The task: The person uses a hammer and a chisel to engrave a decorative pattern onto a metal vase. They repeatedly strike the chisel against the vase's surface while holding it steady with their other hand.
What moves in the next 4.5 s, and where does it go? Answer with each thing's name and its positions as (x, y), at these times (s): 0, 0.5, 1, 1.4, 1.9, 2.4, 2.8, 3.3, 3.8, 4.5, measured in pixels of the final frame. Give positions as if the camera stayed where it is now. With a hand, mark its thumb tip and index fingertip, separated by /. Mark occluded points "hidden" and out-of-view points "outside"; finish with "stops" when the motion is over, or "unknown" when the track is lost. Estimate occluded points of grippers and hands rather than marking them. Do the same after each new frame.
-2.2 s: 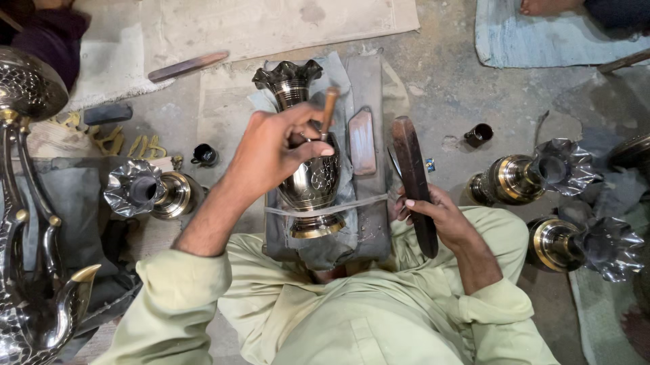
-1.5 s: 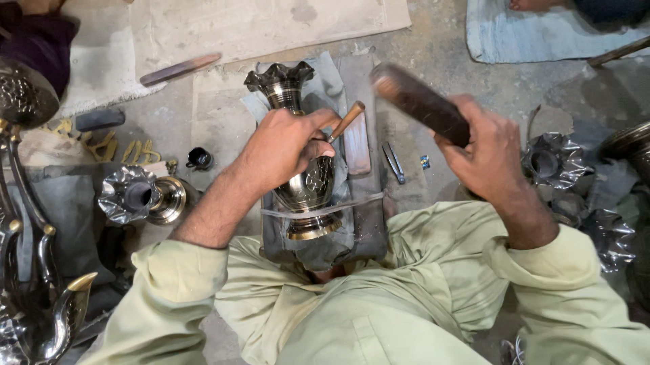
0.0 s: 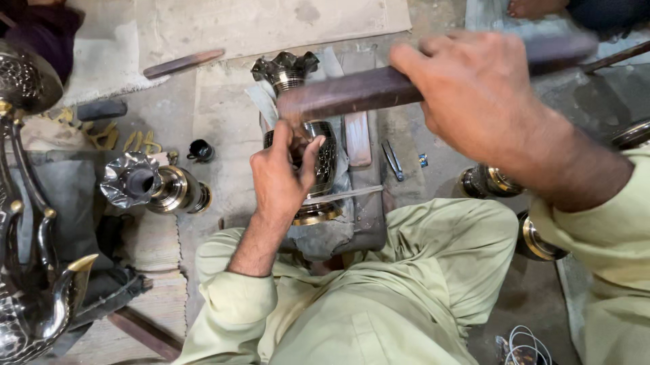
small chisel with orange-brown handle: (299, 132) (341, 113) (360, 127) (368, 148) (360, 139) (349, 123) (335, 115) (317, 124) (289, 137) (266, 152)
dark wooden mallet stick: (432, 79) (419, 125) (439, 132) (443, 168) (437, 194) (460, 119) (437, 123) (426, 75) (413, 61) (352, 57)
left hand: (317, 142)/(295, 143) (339, 145)/(335, 114) (342, 152)/(352, 125) (345, 167)/(363, 147) (341, 156)/(349, 138) (339, 148)/(343, 119) (335, 147)/(328, 122) (323, 145)/(307, 130) (306, 145)/(292, 137) (291, 150)/(277, 152)
right hand: (428, 80)/(409, 65) (408, 160)/(414, 139) (442, 145)/(448, 121) (432, 180)/(448, 170) (433, 206)/(439, 183) (445, 140)/(462, 120) (432, 140)/(443, 113) (432, 97)/(430, 61) (402, 77)/(378, 51) (367, 60)/(346, 42)

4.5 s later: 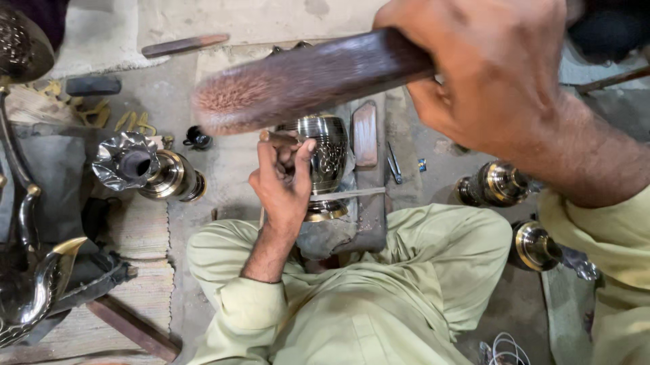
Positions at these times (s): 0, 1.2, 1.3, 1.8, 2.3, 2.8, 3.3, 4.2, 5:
small chisel with orange-brown handle: (281, 142) (340, 116) (334, 117) (292, 131) (289, 151) (250, 124) (357, 122) (308, 120) (369, 138)
dark wooden mallet stick: (401, 56) (465, 71) (456, 86) (407, 48) (377, 75) (428, 111) (470, 119) (461, 94) (474, 136)
left hand: (306, 143)/(292, 143) (337, 139)/(328, 118) (332, 137)/(325, 119) (312, 139)/(290, 142) (310, 154)/(296, 151) (285, 137)/(267, 120) (342, 146)/(349, 122) (324, 145)/(306, 131) (336, 152)/(357, 136)
right hand: (414, 61)/(400, 40) (455, 97)/(474, 72) (453, 106)/(450, 73) (407, 65)/(392, 37) (360, 79)/(335, 60) (427, 138)/(434, 108) (446, 141)/(464, 125) (452, 106)/(432, 76) (456, 149)/(479, 134)

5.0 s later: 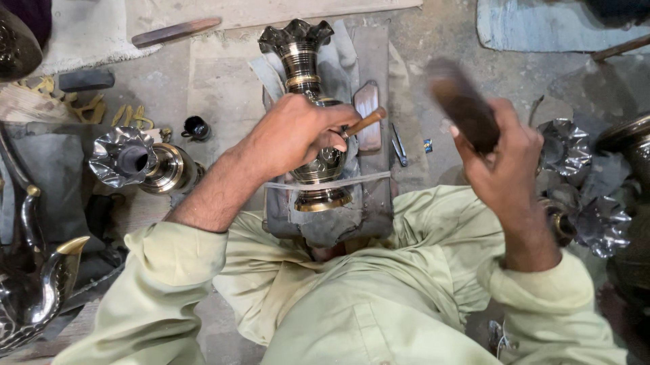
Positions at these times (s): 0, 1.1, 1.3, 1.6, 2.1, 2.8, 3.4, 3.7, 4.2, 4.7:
small chisel with orange-brown handle: (363, 124) (341, 117) (339, 113) (338, 120) (308, 125) (329, 118) (363, 131) (366, 138) (373, 153) (340, 129)
dark wooden mallet stick: (472, 117) (460, 151) (516, 115) (456, 90) (421, 56) (430, 95) (467, 123) (465, 144) (510, 177) (448, 170)
left hand: (329, 141)/(350, 123) (333, 144)/(336, 115) (333, 141)/(334, 114) (328, 139)/(329, 120) (308, 142)/(312, 111) (331, 143)/(323, 117) (331, 140)/(357, 126) (343, 154)/(356, 138) (341, 159)/(363, 144) (332, 154)/(331, 129)
right hand: (454, 132)/(477, 114) (454, 169)/(470, 152) (465, 123)/(491, 108) (464, 111)/(468, 74) (431, 82)/(426, 39) (432, 112)/(433, 82) (464, 142)/(473, 119) (459, 159)/(470, 137) (473, 167)/(489, 161) (446, 190)/(450, 166)

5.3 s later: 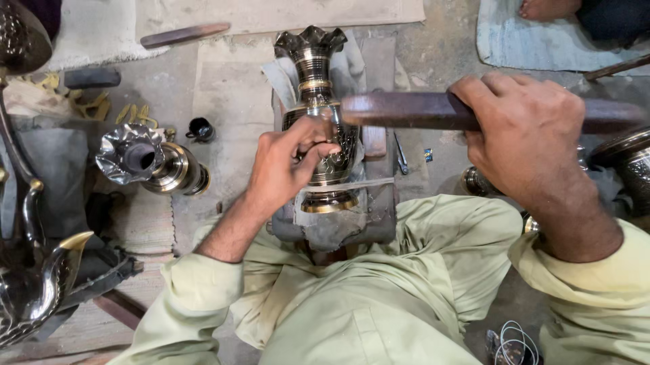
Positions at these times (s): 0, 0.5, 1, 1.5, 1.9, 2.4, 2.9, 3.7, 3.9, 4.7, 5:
small chisel with orange-brown handle: (326, 128) (357, 136) (374, 150) (351, 130) (341, 138) (334, 142) (369, 152) (385, 171) (379, 170) (327, 154) (310, 149)
dark wooden mallet stick: (487, 112) (463, 125) (487, 155) (450, 182) (488, 123) (499, 121) (467, 152) (453, 195) (432, 194) (454, 143) (456, 120)
left hand: (330, 148)/(324, 133) (345, 157)/(347, 137) (353, 161)/(367, 141) (339, 153)/(349, 128) (330, 154)/(335, 137) (330, 157)/(334, 133) (330, 164)/(362, 147) (353, 172)/(379, 166) (341, 169)/(371, 166) (324, 167)/(319, 164) (326, 159)/(317, 149)
right hand: (473, 133)/(463, 100) (470, 135)/(473, 113) (465, 166)/(489, 155) (455, 199)/(454, 174) (463, 122)/(477, 100) (466, 122)/(492, 104) (464, 164)/(473, 143) (436, 203)/(453, 191) (431, 213)/(441, 196) (441, 135)/(426, 119) (444, 136)/(459, 106)

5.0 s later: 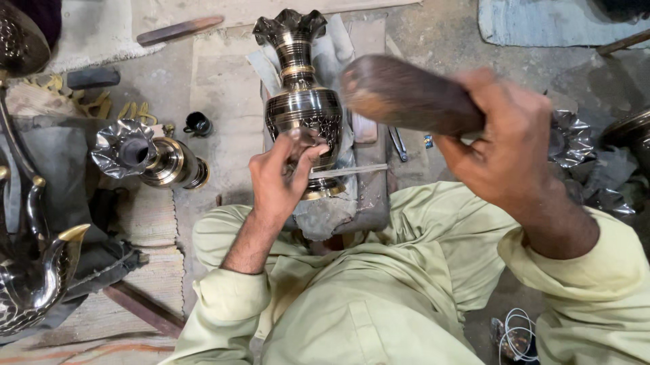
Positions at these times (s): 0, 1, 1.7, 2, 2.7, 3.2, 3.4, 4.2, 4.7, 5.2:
small chisel with orange-brown handle: (300, 142) (365, 144) (251, 68) (239, 78) (257, 133) (269, 158) (274, 168) hidden hidden (314, 140)
dark wooden mallet stick: (442, 104) (457, 137) (382, 114) (363, 108) (411, 106) (349, 104) (365, 76) (367, 80) (415, 77) (445, 83)
left hand: (317, 151)/(307, 142) (332, 150)/(360, 134) (284, 76)/(265, 65) (271, 86)/(253, 75) (283, 148)/(267, 128) (295, 154)/(288, 152) (294, 156)/(278, 158) (300, 153)/(282, 148) (298, 150)/(287, 146) (300, 159)/(309, 131)
right hand: (431, 123)/(443, 90) (453, 152)/(462, 127) (361, 135)/(362, 112) (342, 121)/(340, 102) (395, 119)/(392, 112) (350, 100)/(323, 87) (321, 99)/(284, 87) (329, 91)/(303, 86) (390, 90)/(359, 76) (442, 95)/(413, 64)

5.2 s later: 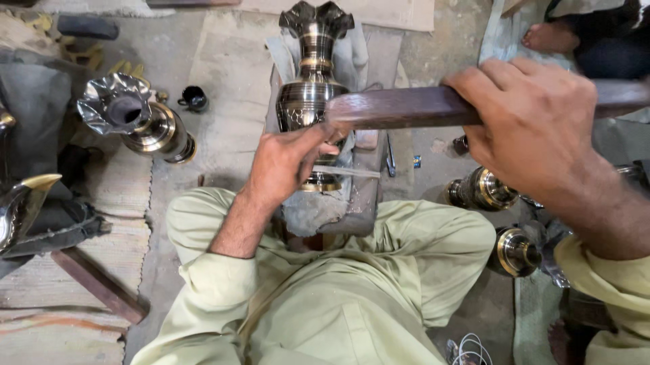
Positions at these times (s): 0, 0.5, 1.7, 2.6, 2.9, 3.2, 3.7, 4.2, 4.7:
small chisel with orange-brown handle: (333, 135) (361, 144) hidden (297, 117) (313, 124) (328, 123) (353, 120) (373, 122) (385, 138)
dark wooden mallet stick: (482, 104) (475, 143) (407, 113) (473, 120) (452, 99) (473, 100) (467, 107) (461, 129) (459, 158)
left hand: (313, 151)/(332, 124) (325, 148)/(353, 138) (312, 158)/(306, 146) (318, 127)/(303, 114) (331, 132)/(313, 117) (335, 141)/(329, 124) (351, 139)/(346, 118) (359, 143)/(363, 121) (363, 151)/(377, 132)
right hand: (475, 116)/(460, 80) (467, 159)/(467, 131) (418, 101)/(407, 76) (463, 136)/(456, 104) (450, 108)/(460, 84) (468, 109)/(452, 81) (467, 124)/(472, 93) (463, 141)/(473, 120) (451, 169)/(469, 155)

